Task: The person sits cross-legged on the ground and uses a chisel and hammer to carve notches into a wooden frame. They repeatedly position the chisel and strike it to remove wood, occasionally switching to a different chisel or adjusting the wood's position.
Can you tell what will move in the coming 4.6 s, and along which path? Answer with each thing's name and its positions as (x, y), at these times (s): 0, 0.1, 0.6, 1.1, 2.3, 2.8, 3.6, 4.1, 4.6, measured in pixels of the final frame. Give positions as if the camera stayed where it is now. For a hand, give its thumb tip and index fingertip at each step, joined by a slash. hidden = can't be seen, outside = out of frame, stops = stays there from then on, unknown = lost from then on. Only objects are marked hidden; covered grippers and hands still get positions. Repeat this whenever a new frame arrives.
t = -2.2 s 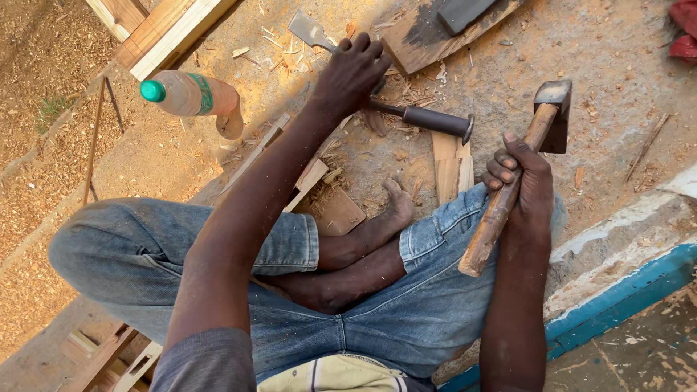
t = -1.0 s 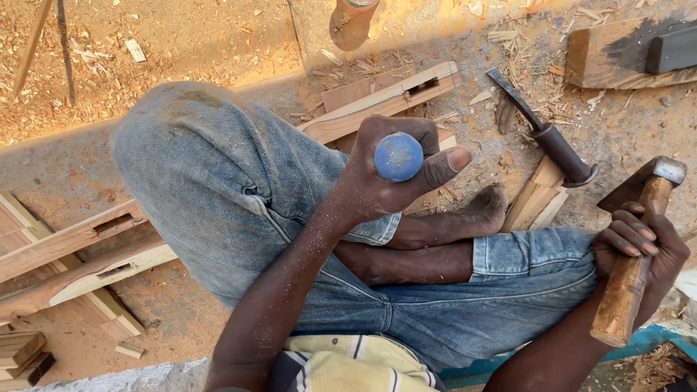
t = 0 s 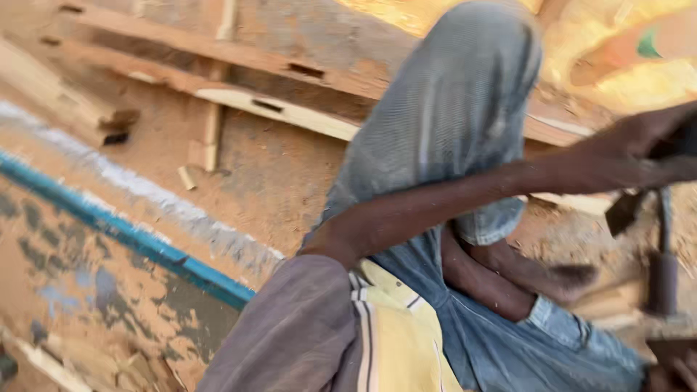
blue-handled wide chisel: (659, 169) (657, 156) (627, 167) (573, 279) (600, 260) (610, 253) (585, 239) (595, 249) (585, 249)
wooden-handled adze hammer: (677, 365) outside outside outside outside outside outside outside outside
left hand: outside (690, 159)/(688, 110) (653, 209)/(641, 184) (582, 337)/(632, 325) (650, 333)/(682, 310) (678, 327)/outside (633, 297)/(642, 281) (655, 316)/(664, 296) (630, 308)/(638, 286)
right hand: outside outside outside/(689, 387) outside outside outside (633, 355)/(654, 368) outside outside/(691, 188)

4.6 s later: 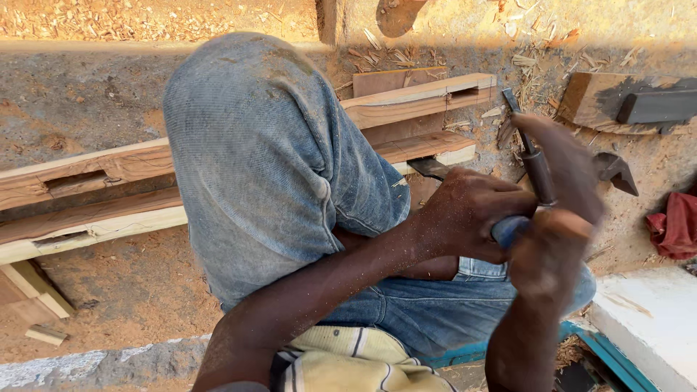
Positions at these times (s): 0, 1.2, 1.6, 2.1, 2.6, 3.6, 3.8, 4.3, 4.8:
blue-handled wide chisel: (468, 199) (508, 156) (481, 158) (490, 156) (489, 165) (486, 183) (491, 180) (524, 142) (620, 164)
long mortised wooden rail with pale edge: (174, 210) (161, 207) (159, 157) (238, 147) (234, 137) (328, 89) (322, 81) (340, 114) (318, 80)
left hand: (520, 238)/(518, 216) (141, 200)/(91, 185) (116, 160)/(120, 136) (204, 162)/(181, 121) (158, 155)/(152, 128) (165, 171)/(140, 156) (157, 173)/(132, 153) (183, 171)/(169, 139) (166, 192)/(148, 159)
right hand: (547, 190)/(520, 140) (506, 106)/(502, 98) (438, 115)/(442, 106) (468, 104)/(472, 93) (444, 115)/(450, 104) (490, 144)/(478, 136) (488, 142)/(483, 133) (505, 96)/(501, 96) (601, 145)/(614, 149)

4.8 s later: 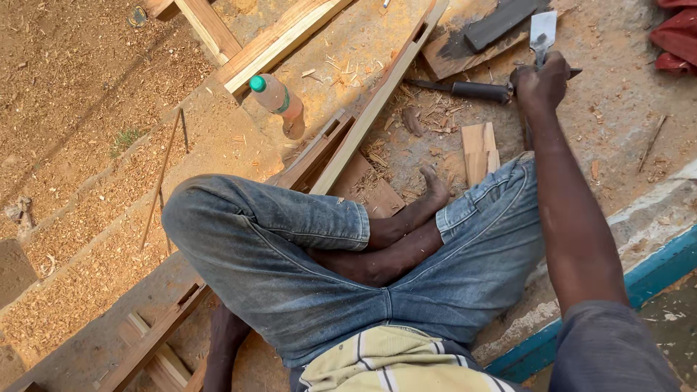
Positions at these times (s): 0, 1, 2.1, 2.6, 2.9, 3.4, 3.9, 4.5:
blue-handled wide chisel: (541, 60) (545, 108) stops
long mortised wooden rail with pale edge: (321, 187) (336, 168) (337, 171) (325, 184) stops
short stack of flat wood strips: (156, 354) (146, 361) (189, 362) (181, 367) stops
left hand: (264, 309)/(249, 293) (189, 350)/(167, 348) (245, 348)/(221, 376) (260, 265)/(253, 267) (397, 225)/(378, 212) (386, 233)/(364, 227) (337, 197)/(327, 185) (333, 194)/(317, 189)
right hand: (527, 62)/(543, 54) (355, 184)/(338, 160) (353, 175)/(337, 157) (379, 177)/(389, 155) (378, 196)/(393, 182) (361, 197)/(364, 155) (346, 220)/(375, 162) (356, 216)/(369, 170)

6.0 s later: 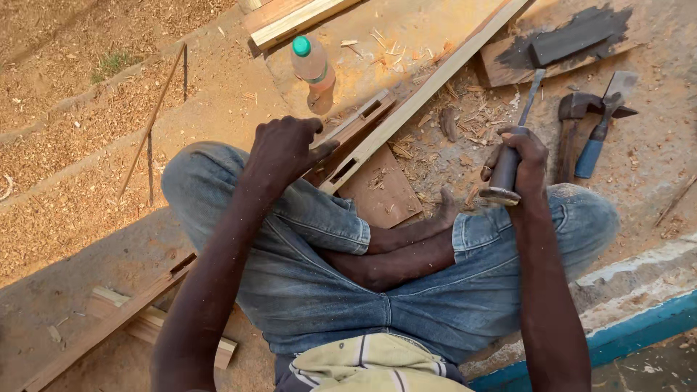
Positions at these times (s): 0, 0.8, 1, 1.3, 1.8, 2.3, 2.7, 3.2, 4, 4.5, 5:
black-handled narrow chisel: (515, 142) (494, 123) (494, 123) (486, 135) (460, 137) (468, 127) stops
long mortised wooden rail with pale edge: (343, 172) (343, 172) (343, 172) (343, 172) (343, 175) (328, 164) (337, 165) (351, 168) (380, 147) (367, 155) (352, 164)
left hand: (335, 147)/(315, 140) (334, 146)/(319, 132) (334, 147)/(321, 133) (333, 148)/(321, 135) (339, 198)/(329, 180) (326, 181)/(316, 169) (327, 184)/(319, 169) (344, 195)/(338, 172) (241, 262)/(221, 247) (231, 268)/(214, 256) (221, 277)/(212, 269)
right hand: (511, 136)/(501, 130) (482, 126)/(494, 129) (481, 131)/(497, 131) (471, 141)/(486, 145) (453, 131)/(475, 125) (389, 110)/(383, 122) (380, 104)/(382, 101) (397, 104)/(403, 99) (459, 100)/(435, 82) (448, 101)/(429, 83) (430, 105)/(404, 92)

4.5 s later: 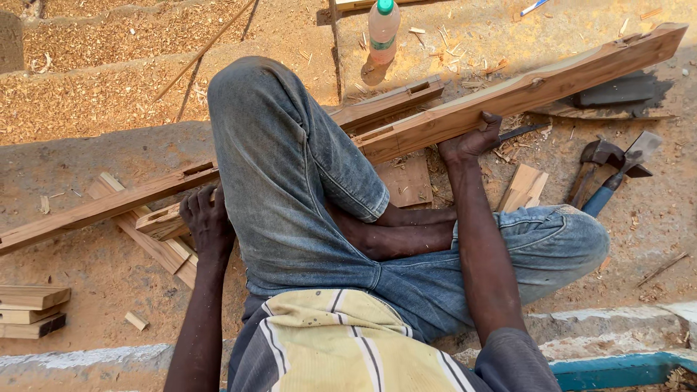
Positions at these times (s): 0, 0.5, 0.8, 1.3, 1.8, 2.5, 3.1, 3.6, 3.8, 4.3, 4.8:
long mortised wooden rail with pale edge: (397, 137) (381, 141) (378, 142) (378, 138) (383, 147) (386, 152) (388, 163) (390, 160) (384, 145) (397, 140) (396, 134)
left hand: (233, 203)/(221, 184) (220, 209)/(214, 198) (225, 210)/(213, 200) (228, 208)/(215, 187) (250, 223)/(238, 212) (257, 228)/(238, 222) (247, 242)/(225, 243) (247, 234)/(222, 203) (208, 253)/(161, 243) (209, 247)/(166, 264) (211, 243)/(166, 258)
right hand: (487, 112)/(473, 93) (471, 108)/(449, 93) (460, 105)/(445, 95) (434, 112)/(441, 113) (448, 103)/(468, 119) (454, 103)/(470, 125) (458, 109)/(472, 130) (436, 126)/(455, 137) (392, 156)/(400, 132) (406, 154)/(404, 133) (404, 144)/(399, 128)

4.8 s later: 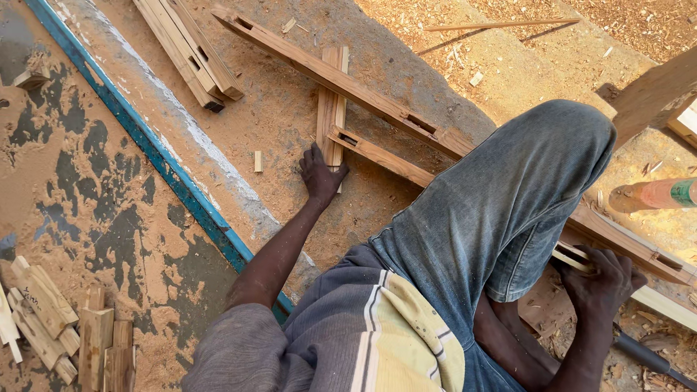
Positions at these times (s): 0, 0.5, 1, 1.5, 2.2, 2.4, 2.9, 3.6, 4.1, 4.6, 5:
black-handled narrow chisel: (653, 362) (653, 362) (653, 362) (653, 362) (653, 362) (653, 362) (653, 362) (631, 361) stops
long mortised brown wooden rail: (441, 137) (442, 135) (479, 124) stops
short stack of flat wood strips: (331, 114) (330, 121) (330, 121) (330, 121) (352, 118) (368, 133) (387, 120) stops
left hand: (349, 165)/(313, 142) (337, 100)/(348, 66) (404, 64)/(420, 67) (374, 74)/(394, 25) (352, 168)/(325, 136) (365, 182)/(340, 151) (457, 190)/(463, 168) (549, 256)/(568, 252) (563, 255)/(573, 257) (562, 258)/(569, 253) (558, 263)/(559, 251)
right hand: (563, 267)/(576, 253) (561, 270)/(578, 251) (560, 272)/(576, 253) (556, 274)/(579, 250) (549, 253)/(571, 237) (552, 257)/(571, 239) (587, 319)/(639, 277) (666, 367)/(663, 380) outside outside outside

